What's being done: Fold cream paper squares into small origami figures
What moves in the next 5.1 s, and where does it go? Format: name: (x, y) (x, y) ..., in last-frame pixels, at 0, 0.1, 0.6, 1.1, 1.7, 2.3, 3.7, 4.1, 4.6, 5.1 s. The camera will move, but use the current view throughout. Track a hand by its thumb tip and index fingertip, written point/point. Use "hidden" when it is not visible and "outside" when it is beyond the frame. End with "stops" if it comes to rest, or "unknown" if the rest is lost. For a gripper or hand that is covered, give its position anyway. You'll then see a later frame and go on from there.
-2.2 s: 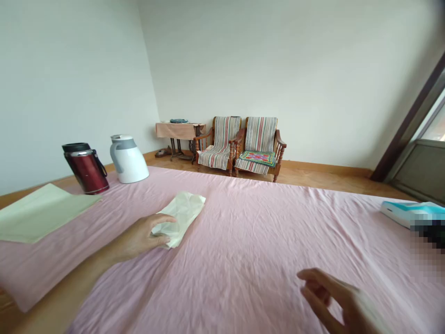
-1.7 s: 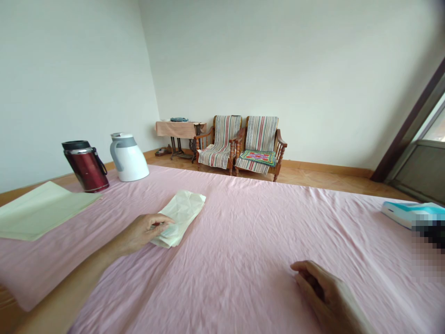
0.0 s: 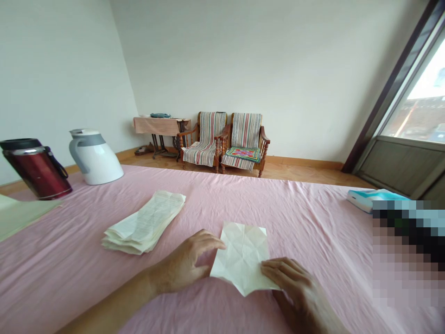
creased cream paper square: (244, 257) (244, 259) (248, 247) (248, 245) (245, 244) stops
left hand: (218, 266)/(232, 253) (222, 263)/(234, 260) (226, 254)/(224, 262) (227, 242)/(225, 241) (225, 243)/(229, 244) (223, 243)/(228, 246) (248, 268)/(254, 243) stops
right hand: (273, 283)/(258, 274) (272, 285)/(259, 277) (269, 267)/(267, 280) (263, 250)/(266, 260) (261, 247)/(261, 239) (262, 247)/(258, 238) (267, 251)/(258, 240) (267, 253)/(259, 245) (267, 252)/(258, 243) (264, 252)/(256, 240)

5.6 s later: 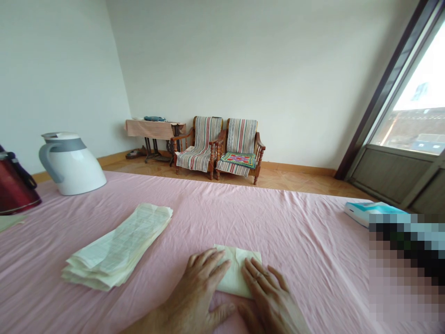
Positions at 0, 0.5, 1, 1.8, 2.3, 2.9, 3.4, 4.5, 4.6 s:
right hand: (243, 297)/(242, 268) (243, 297)/(243, 269) (243, 297)/(243, 269) (248, 299)/(242, 272) (246, 296)/(242, 270) (244, 296)/(245, 268) (244, 307)/(246, 265) (244, 297)/(249, 263) (245, 295)/(252, 261)

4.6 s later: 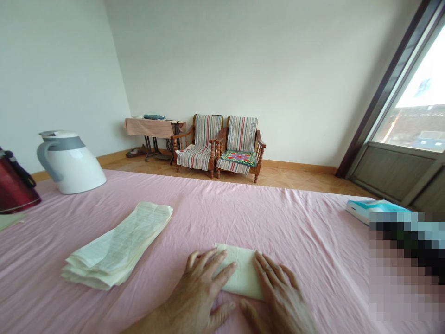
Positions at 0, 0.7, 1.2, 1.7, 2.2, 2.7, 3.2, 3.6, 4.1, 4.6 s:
left hand: (236, 307)/(239, 267) (233, 316)/(239, 269) (227, 322)/(238, 267) (223, 322)/(236, 266) (222, 327)/(235, 266) (223, 280)/(235, 268) (223, 290)/(234, 266) (223, 290)/(234, 266) stops
right hand: (246, 294)/(253, 259) (234, 329)/(233, 281) outside/(225, 286) outside/(216, 290) outside/(211, 289) outside/(226, 287) outside/(230, 290) outside/(252, 292) (260, 320)/(268, 295) outside/(228, 294)

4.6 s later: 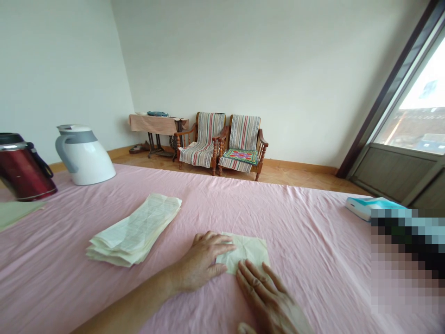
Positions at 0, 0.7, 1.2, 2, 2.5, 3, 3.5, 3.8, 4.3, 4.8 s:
left hand: (228, 270)/(241, 251) (229, 268)/(241, 249) (223, 269)/(237, 242) (214, 255)/(231, 242) (241, 306)/(247, 256) (231, 296)/(243, 260) (228, 290)/(240, 261) (224, 286)/(240, 261) (232, 295)/(244, 259) (221, 272)/(225, 236)
right hand: (238, 321)/(235, 274) (268, 281)/(267, 256) (235, 282)/(229, 260) (253, 305)/(263, 258) (242, 286)/(237, 256) (252, 281)/(266, 243) (243, 289)/(245, 244) (250, 271)/(259, 234) (253, 288)/(244, 271) (262, 265)/(262, 241)

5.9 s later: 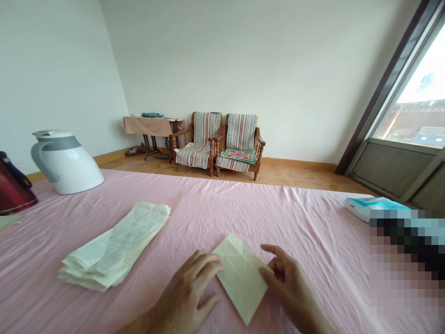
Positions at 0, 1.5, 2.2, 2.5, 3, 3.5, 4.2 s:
creased cream paper square: (241, 275) (231, 267) (228, 266) stops
left hand: (206, 290)/(229, 270) (211, 282)/(214, 279) (210, 276)/(217, 276) (209, 278)/(220, 277) (210, 278)/(220, 279) (208, 281)/(218, 280) (211, 274)/(217, 281)
right hand: (263, 266)/(259, 248) (240, 269)/(246, 283) (242, 266)/(250, 276) (243, 265)/(249, 276) (244, 263)/(249, 275) (245, 261)/(249, 274) (247, 266)/(236, 256)

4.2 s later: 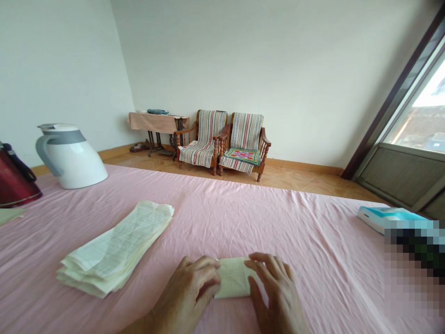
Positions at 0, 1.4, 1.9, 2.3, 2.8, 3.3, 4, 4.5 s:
left hand: (216, 284)/(223, 293) (216, 290)/(221, 286) (215, 296)/(221, 286) (215, 296)/(220, 288) (214, 297)/(222, 288) (214, 294)/(220, 282) (213, 296)/(222, 275) (219, 288)/(218, 268)
right hand: (256, 278)/(244, 265) outside/(227, 295) outside/(240, 299) (259, 301)/(257, 292) (226, 333)/(226, 276) (241, 301)/(253, 261) (246, 315)/(242, 289) (261, 302)/(255, 281)

